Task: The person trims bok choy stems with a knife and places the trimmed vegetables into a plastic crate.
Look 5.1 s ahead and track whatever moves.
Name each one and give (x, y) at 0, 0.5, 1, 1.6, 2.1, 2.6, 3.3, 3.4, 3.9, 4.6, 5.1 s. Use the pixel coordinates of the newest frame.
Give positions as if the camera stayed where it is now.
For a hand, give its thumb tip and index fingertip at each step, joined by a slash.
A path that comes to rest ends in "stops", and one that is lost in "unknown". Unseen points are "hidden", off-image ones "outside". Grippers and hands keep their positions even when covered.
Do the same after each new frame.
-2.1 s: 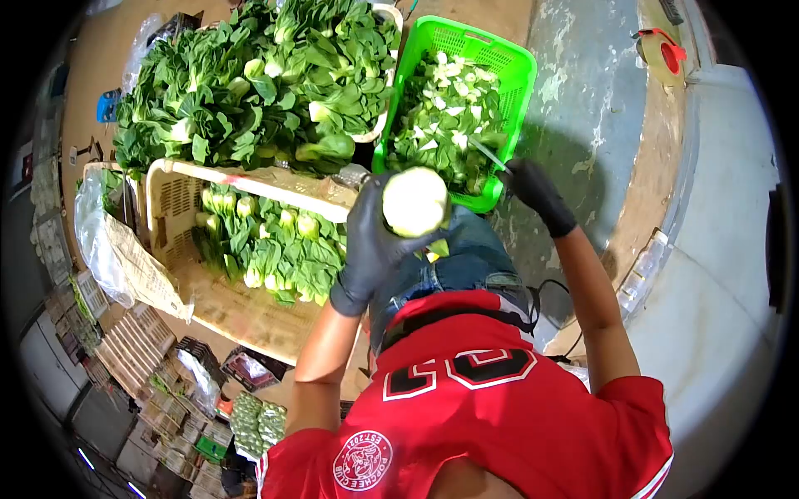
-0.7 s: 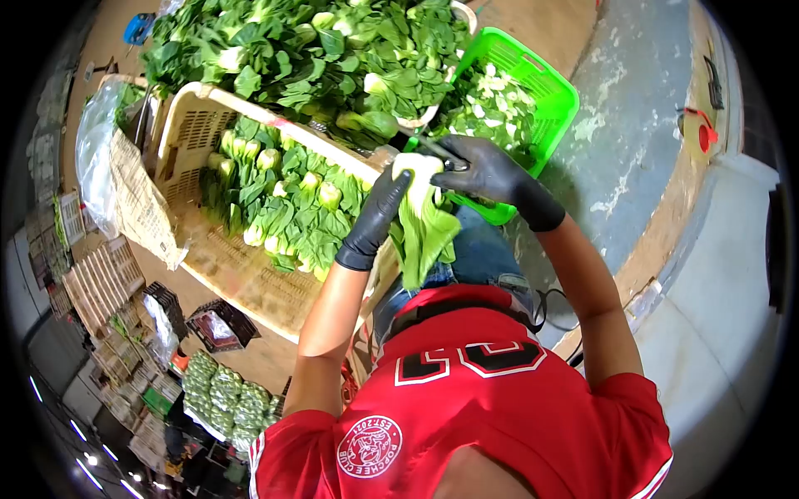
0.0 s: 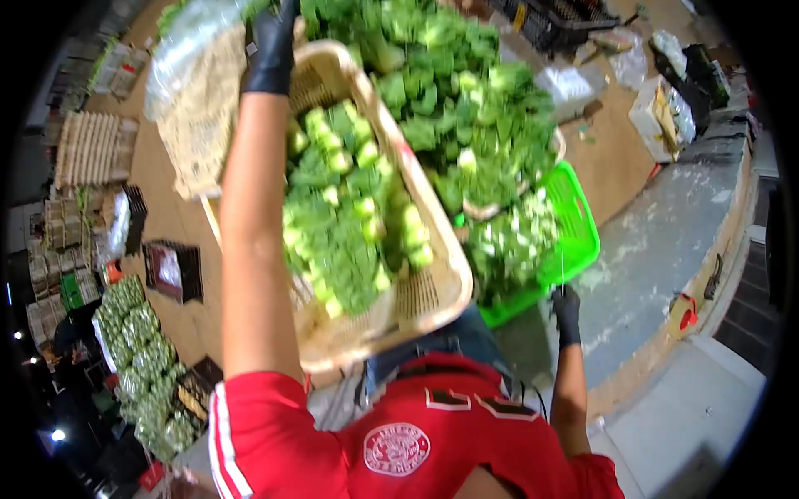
knife with wooden handle: (563, 277) (549, 303) (548, 310) (540, 302) (527, 290) (570, 304) (611, 299) (610, 304) (606, 330) (639, 224) (639, 209)
bok choy head: hidden hidden hidden (383, 230) (510, 273) (555, 327) (579, 297) (588, 317) (576, 361) (423, 271) (423, 250)
left hand: (295, 3)/(298, 0) (415, 221)/(416, 216) (416, 226)/(409, 206) (389, 237)/(379, 208) (519, 297)/(514, 248) (550, 346)/(567, 305) (576, 314)/(590, 270) (582, 326)/(598, 282) (577, 313)/(586, 283) (411, 243)/(424, 246) (409, 231)/(415, 227)
right hand: (557, 290)/(557, 287) (548, 299)/(551, 298) (541, 321)/(544, 322) (531, 313)/(531, 320) (538, 301)/(551, 299) (563, 316)/(566, 314) (590, 322)/(616, 294) (589, 323)/(605, 294) (585, 349)/(591, 326) (646, 208)/(643, 214) (647, 191)/(642, 198)

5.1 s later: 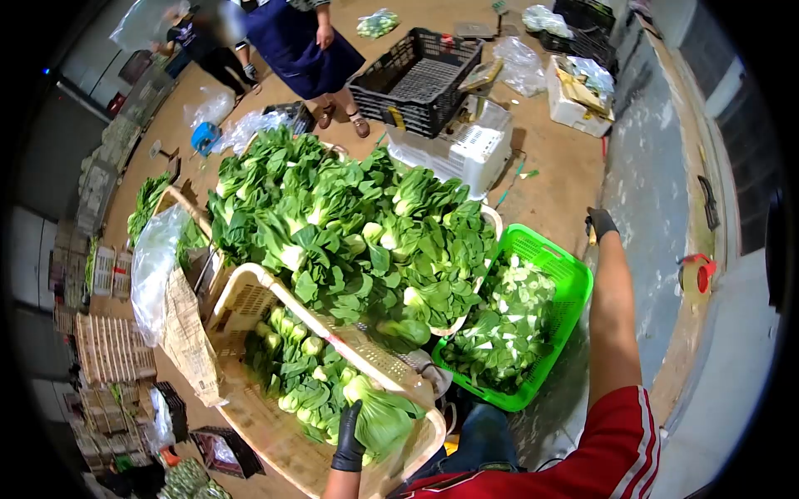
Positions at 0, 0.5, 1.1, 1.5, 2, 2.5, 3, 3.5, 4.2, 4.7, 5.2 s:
knife with wooden handle: (591, 228) (592, 227) (593, 220) (451, 69) (587, 363) (526, 391) (453, 403) (512, 405) (557, 388) (549, 395) (588, 378)
bok choy head: (378, 412) (290, 331) hidden hidden hidden hidden hidden hidden hidden hidden hidden
bok choy head: hidden hidden hidden hidden hidden (365, 397) (418, 438) (487, 441) (517, 435) (528, 433) (545, 413)
left hand: (358, 404)/(367, 395) (269, 322)/(282, 314) (279, 360)/(275, 354) (343, 420)/(341, 416) (366, 389)/(356, 379) (375, 399)/(355, 380) (417, 450)/(401, 413) (492, 460)/(488, 423) (516, 452)/(520, 414) (540, 431)/(540, 402) (541, 404)/(530, 375)
right hand: (588, 205)/(587, 217) (586, 208)/(588, 220) (585, 200)/(587, 210) (457, 100)/(466, 98) (575, 347)/(579, 351) (524, 407)/(527, 406) (432, 442)/(423, 409) (524, 425)/(533, 411) (552, 405)/(559, 407) (553, 421)/(554, 418) (577, 407)/(573, 399)

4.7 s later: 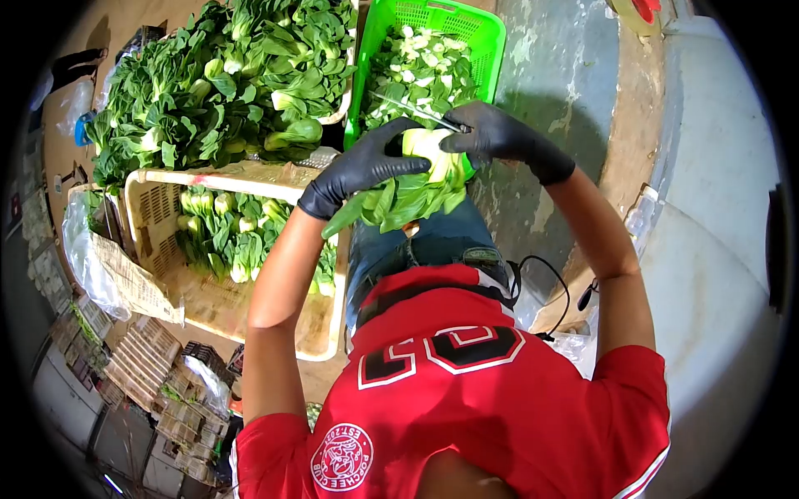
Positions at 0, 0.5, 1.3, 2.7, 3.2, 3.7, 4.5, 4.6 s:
knife with wooden handle: (422, 114) (478, 80) (440, 82) (298, 215) (435, 130) (440, 150) (372, 57) (357, 64)
bok choy head: (418, 177) (438, 146) (79, 198) hidden hidden hidden hidden hidden
bok choy head: hidden hidden hidden (269, 214) (355, 175) (474, 203) (343, 151) (233, 147)
left hand: (428, 167)/(422, 131) (419, 131)/(403, 106) (83, 218)/(90, 198) (294, 222)/(249, 190) (388, 193)/(341, 142) (436, 185)/(437, 154) (311, 151)/(329, 130) (203, 163)/(215, 138)
right hand: (446, 149)/(452, 148) (478, 123)/(472, 117) (453, 104)/(460, 91) (313, 203)/(320, 190) (436, 141)/(444, 126) (461, 190)/(460, 140) (374, 87)/(367, 98) (360, 95)/(354, 101)

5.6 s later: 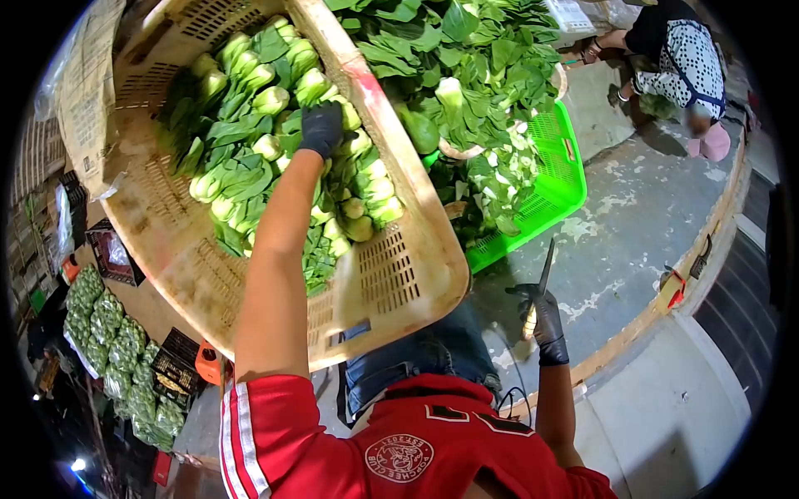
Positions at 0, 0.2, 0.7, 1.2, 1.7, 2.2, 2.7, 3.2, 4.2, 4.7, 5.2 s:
knife with wooden handle: (546, 274) (555, 277) (535, 357) (606, 335) (598, 306) (600, 315) (590, 308) (603, 261) (563, 267) (472, 329) (556, 333)
bok choy head: (342, 117) (342, 145) (518, 325) (588, 352) (554, 341) (574, 359) (565, 328) (542, 299) hidden hidden hidden
bok choy head: hidden hidden hidden hidden hidden hidden hidden hidden (355, 143) (447, 287) (561, 329)
left hand: (352, 134)/(338, 114) (346, 161)/(329, 129) (510, 353)/(518, 293) (587, 369)/(593, 328) (591, 326)/(583, 308) (578, 335)/(577, 313) (561, 346)/(572, 305) (524, 323)/(538, 282) (356, 154)/(347, 133) (453, 312)/(441, 262) (548, 343)/(576, 313)
right hand: (535, 285)/(521, 287) (539, 293)/(527, 295) (554, 357)/(566, 351) (585, 355)/(596, 329) (584, 323)/(583, 310) (578, 350)/(585, 316) (578, 329)/(587, 301) (577, 285)/(567, 286) (545, 275)/(540, 272) (493, 336)/(507, 330) (553, 336)/(553, 335)

